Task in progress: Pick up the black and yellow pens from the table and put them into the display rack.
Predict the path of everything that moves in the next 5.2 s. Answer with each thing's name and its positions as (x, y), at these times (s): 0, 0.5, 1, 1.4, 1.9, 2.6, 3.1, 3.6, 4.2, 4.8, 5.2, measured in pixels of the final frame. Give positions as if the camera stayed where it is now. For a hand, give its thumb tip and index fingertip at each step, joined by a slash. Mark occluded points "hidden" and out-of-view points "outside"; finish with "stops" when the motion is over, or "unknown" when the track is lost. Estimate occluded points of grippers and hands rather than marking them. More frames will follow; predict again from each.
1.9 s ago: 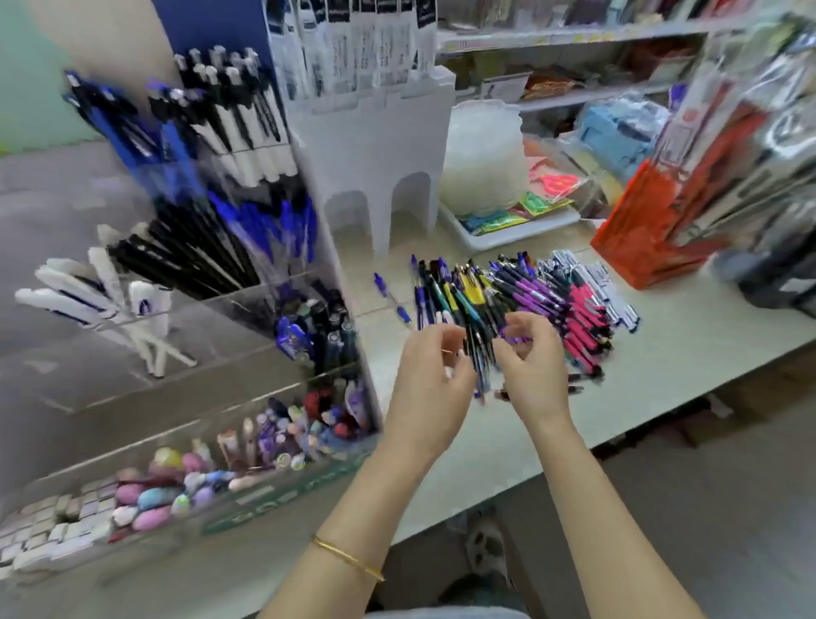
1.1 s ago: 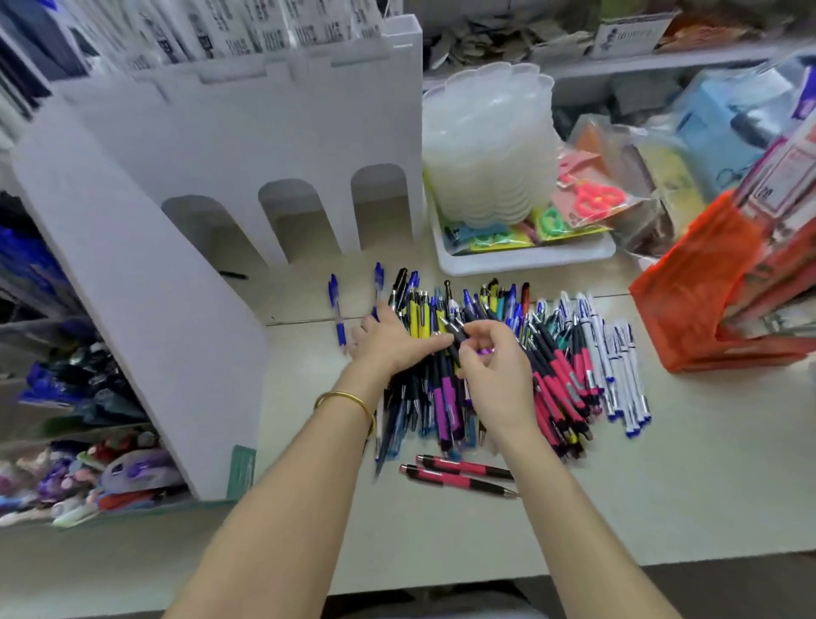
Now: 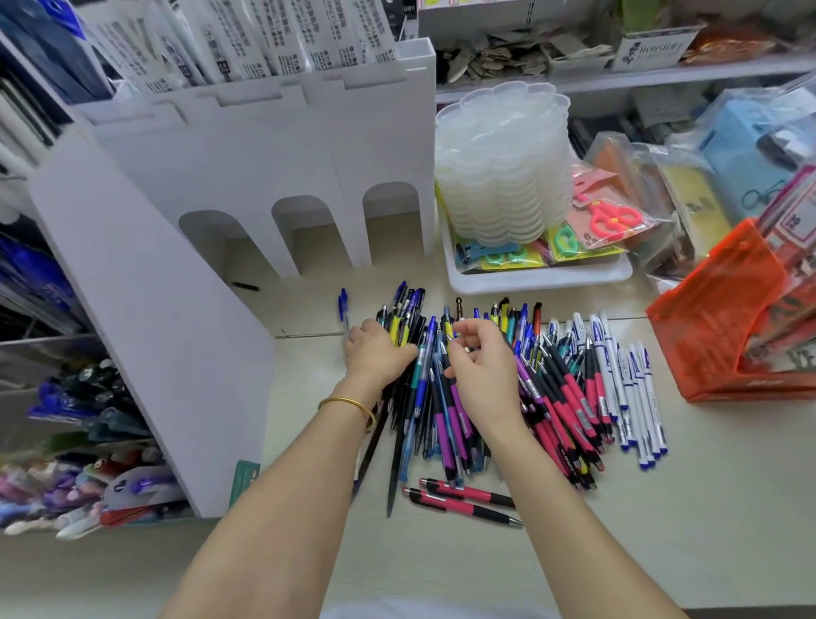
bunch of black and yellow pens: (395, 332) (384, 331) (349, 293) (320, 266) (319, 245) (299, 238) (283, 277) (303, 299) (286, 293) (235, 364) (132, 383)
bunch of blue pens: hidden hidden hidden hidden hidden hidden hidden hidden hidden (144, 238) (5, 296)
left hand: (408, 345)/(370, 329) (390, 346)/(370, 334) (365, 290)/(351, 284) (336, 262)/(329, 255) (345, 250)/(321, 230) (320, 231)/(284, 213) (298, 274)/(275, 263) (323, 295)/(299, 273) (300, 289)/(292, 273) (237, 396)/(239, 342) (67, 455)/(116, 363)
right hand: (457, 338)/(451, 320) (450, 336)/(445, 320) (424, 342)/(417, 334) (412, 351)/(381, 366) (412, 324)/(370, 331) (379, 303)/(375, 313) (383, 343)/(371, 332) (362, 353)/(353, 365) (342, 331)/(338, 345) (109, 273)/(146, 241) outside/(11, 283)

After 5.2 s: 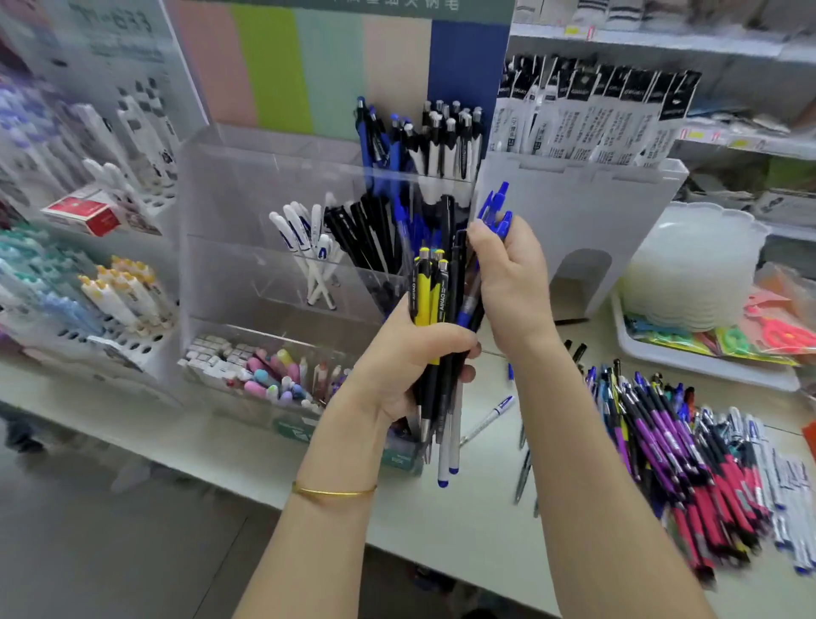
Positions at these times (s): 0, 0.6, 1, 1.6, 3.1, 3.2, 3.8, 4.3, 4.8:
bunch of black and yellow pens: (436, 325) (301, 283) (285, 260) (284, 255) (297, 305) (297, 301) (295, 303) (290, 301) (315, 307)
bunch of blue pens: (485, 243) (399, 226) (461, 190) (442, 215) (390, 231) stops
bunch of slim black pens: hidden hidden hidden hidden hidden hidden hidden (312, 308) (329, 298)
left hand: (477, 344)/(478, 305) (311, 313)/(356, 284) (303, 285)/(329, 246) (298, 269)/(337, 234) (319, 299)/(348, 282) (327, 295)/(344, 281) (316, 300)/(350, 286) (317, 268)/(340, 288) (337, 279)/(369, 290)
right hand: (472, 220)/(472, 237) (418, 175)/(400, 188) (481, 133)/(459, 149) (420, 210)/(452, 157) (349, 237)/(346, 223) (330, 247)/(344, 238) (313, 229)/(333, 222) (338, 222)/(340, 225) (359, 211)/(354, 216)

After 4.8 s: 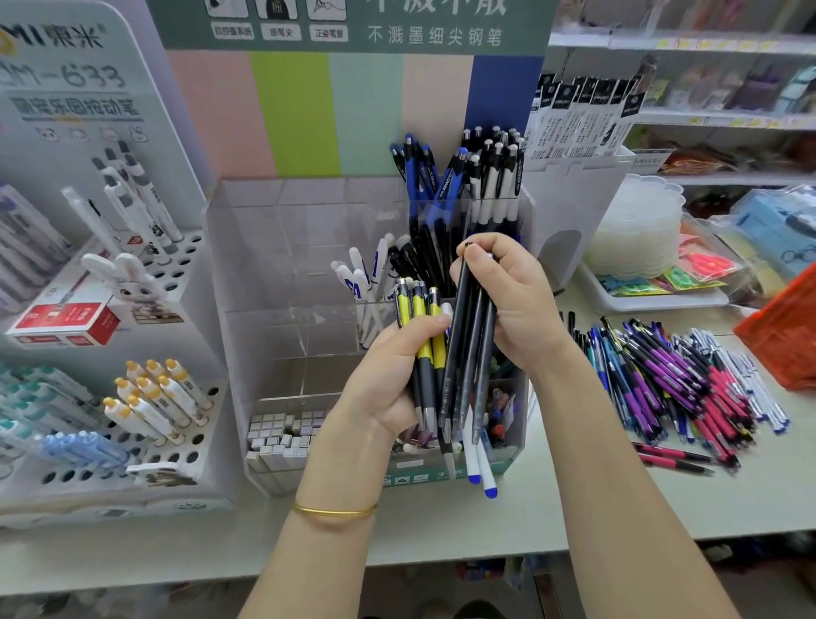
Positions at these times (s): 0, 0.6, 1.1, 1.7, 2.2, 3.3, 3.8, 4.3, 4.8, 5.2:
bunch of black and yellow pens: (425, 351) (392, 352) (378, 352) (380, 351) (327, 323) (293, 334) (313, 328) (300, 328) (288, 333) (290, 299)
bunch of slim black pens: (469, 338) (509, 251) (420, 252) (419, 261) stops
bunch of white pens with blue clips: hidden (416, 397) (404, 404) (416, 373) (377, 310) (453, 232) (407, 237) (376, 267) (363, 289) (363, 289)
teal and black pen: hidden hidden hidden hidden (290, 257) (268, 261) (317, 277) (297, 269) (264, 257) (269, 235)
left hand: (453, 317)/(468, 319) (427, 335)/(422, 312) (415, 349)/(415, 312) (414, 331)/(411, 291) (364, 304)/(338, 265) (322, 316)/(314, 303) (344, 328)/(331, 312) (342, 328)/(324, 306) (320, 310)/(314, 299) (335, 292)/(313, 280)
right hand: (465, 247)/(458, 253) (559, 175)/(562, 173) (424, 200)/(434, 187) (454, 263)/(447, 283) (385, 334)/(371, 339) (422, 249)/(416, 252) (382, 253)/(392, 261) (354, 245)/(393, 192) (362, 232)/(379, 203) (266, 247)/(287, 232)

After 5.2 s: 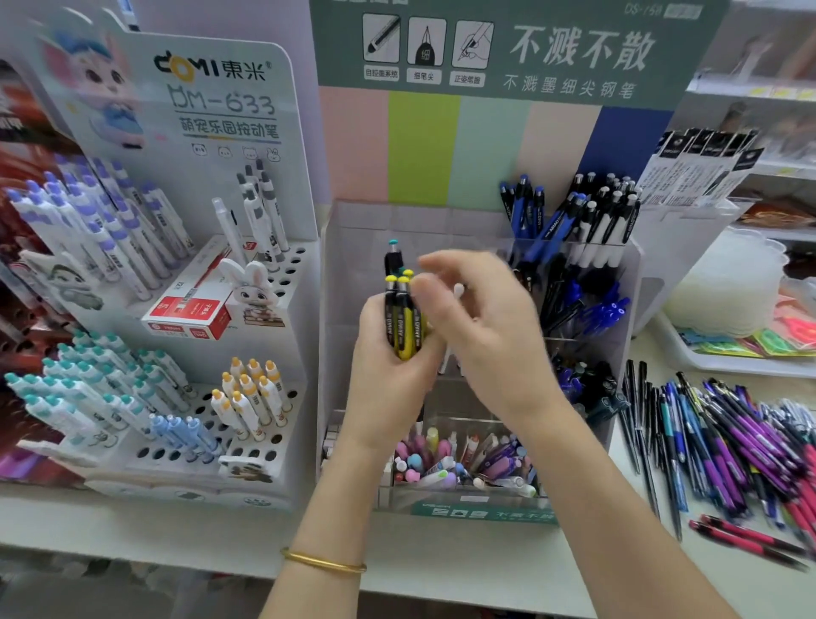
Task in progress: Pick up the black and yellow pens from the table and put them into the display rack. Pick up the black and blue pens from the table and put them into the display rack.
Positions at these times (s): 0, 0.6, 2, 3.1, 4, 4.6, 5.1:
bunch of black and yellow pens: (403, 322) (430, 303) (493, 163) (465, 200) (465, 200) (465, 200) hidden
teal and black pen: (394, 260) (410, 261) (406, 282) (430, 276) (417, 222) (433, 216) hidden
left hand: (449, 321)/(427, 307) (450, 327)/(428, 295) (410, 259)/(424, 234) (462, 256)/(423, 207) (414, 270)/(401, 228) (686, 411)/(698, 398) (639, 459)/(598, 439)
right hand: (415, 277)/(418, 261) (394, 283)/(414, 265) (484, 108)/(502, 97) (437, 217)/(438, 200) (402, 196)/(429, 174) (714, 349)/(724, 339) (810, 457)/(806, 450)

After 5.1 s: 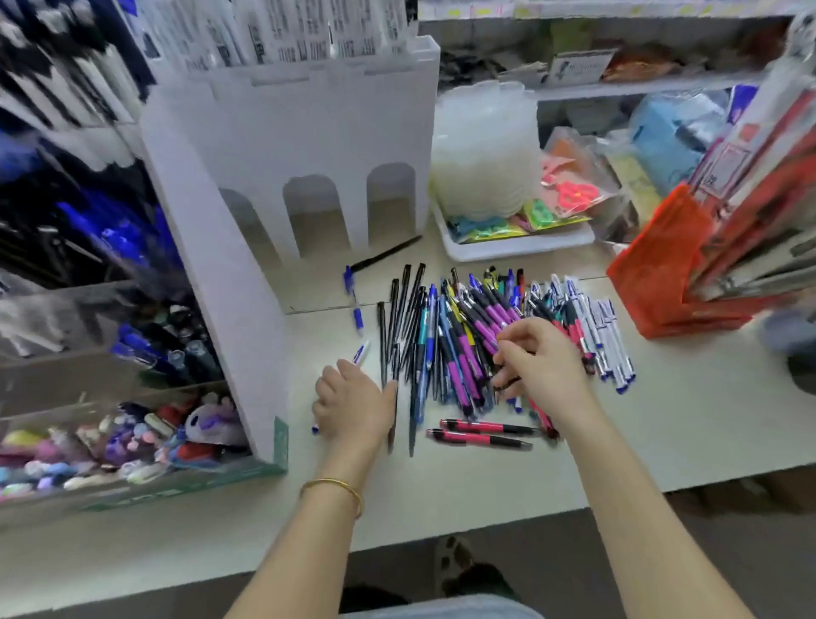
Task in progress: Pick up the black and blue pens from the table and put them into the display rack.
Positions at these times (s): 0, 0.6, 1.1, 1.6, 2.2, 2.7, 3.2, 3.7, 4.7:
bunch of black and blue pens: (408, 332) (408, 332) (408, 332) (408, 332) (408, 332) (408, 332) (406, 347) (392, 361) (382, 367)
white pen with blue clip: (354, 362) (364, 369) (345, 287) (379, 340) (384, 252) (365, 289) (393, 365) (371, 362) (351, 324)
blue retractable pen: (353, 300) (353, 300) (351, 278) (367, 325) (393, 239) (371, 279) (409, 361) (385, 353) (361, 316)
slim black pen: (386, 253) (386, 253) (386, 253) (386, 253) (386, 253) (362, 279) hidden hidden hidden
left hand: (384, 379)/(347, 367) (354, 394)/(348, 383) (351, 309)/(333, 303) (380, 347)/(361, 349) (380, 266)/(371, 260) (365, 314)/(354, 312) (429, 395)/(389, 375) (405, 388)/(359, 370) (365, 346)/(351, 344)
right hand: (507, 344)/(499, 338) (472, 306)/(465, 304) (461, 311)/(451, 309) (442, 291)/(434, 288) (449, 287)/(441, 285) (456, 285)/(444, 284) (390, 288)/(391, 283) (395, 327)/(383, 319) (405, 342)/(382, 323)

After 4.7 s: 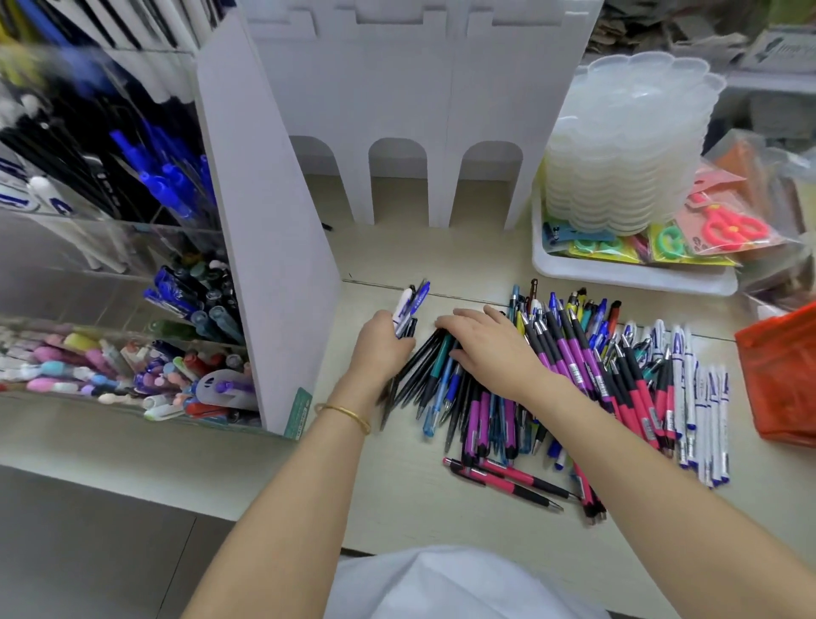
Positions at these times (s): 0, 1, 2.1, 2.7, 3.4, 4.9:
bunch of black and blue pens: (421, 364) (441, 343) (442, 340) (431, 326) (428, 234) outside
white pen with blue clip: (402, 309) (439, 324) (442, 325) (427, 309) hidden hidden
blue retractable pen: (414, 304) (454, 315) (457, 316) (445, 302) (392, 178) outside
left hand: (409, 337)/(396, 330) (457, 358)/(423, 323) (456, 367)/(428, 325) (415, 342)/(406, 323) (474, 266)/(462, 257) outside
right hand: (453, 346)/(434, 318) (501, 329)/(487, 301) (503, 330)/(489, 301) (496, 323)/(485, 293) (483, 302)/(435, 290) outside

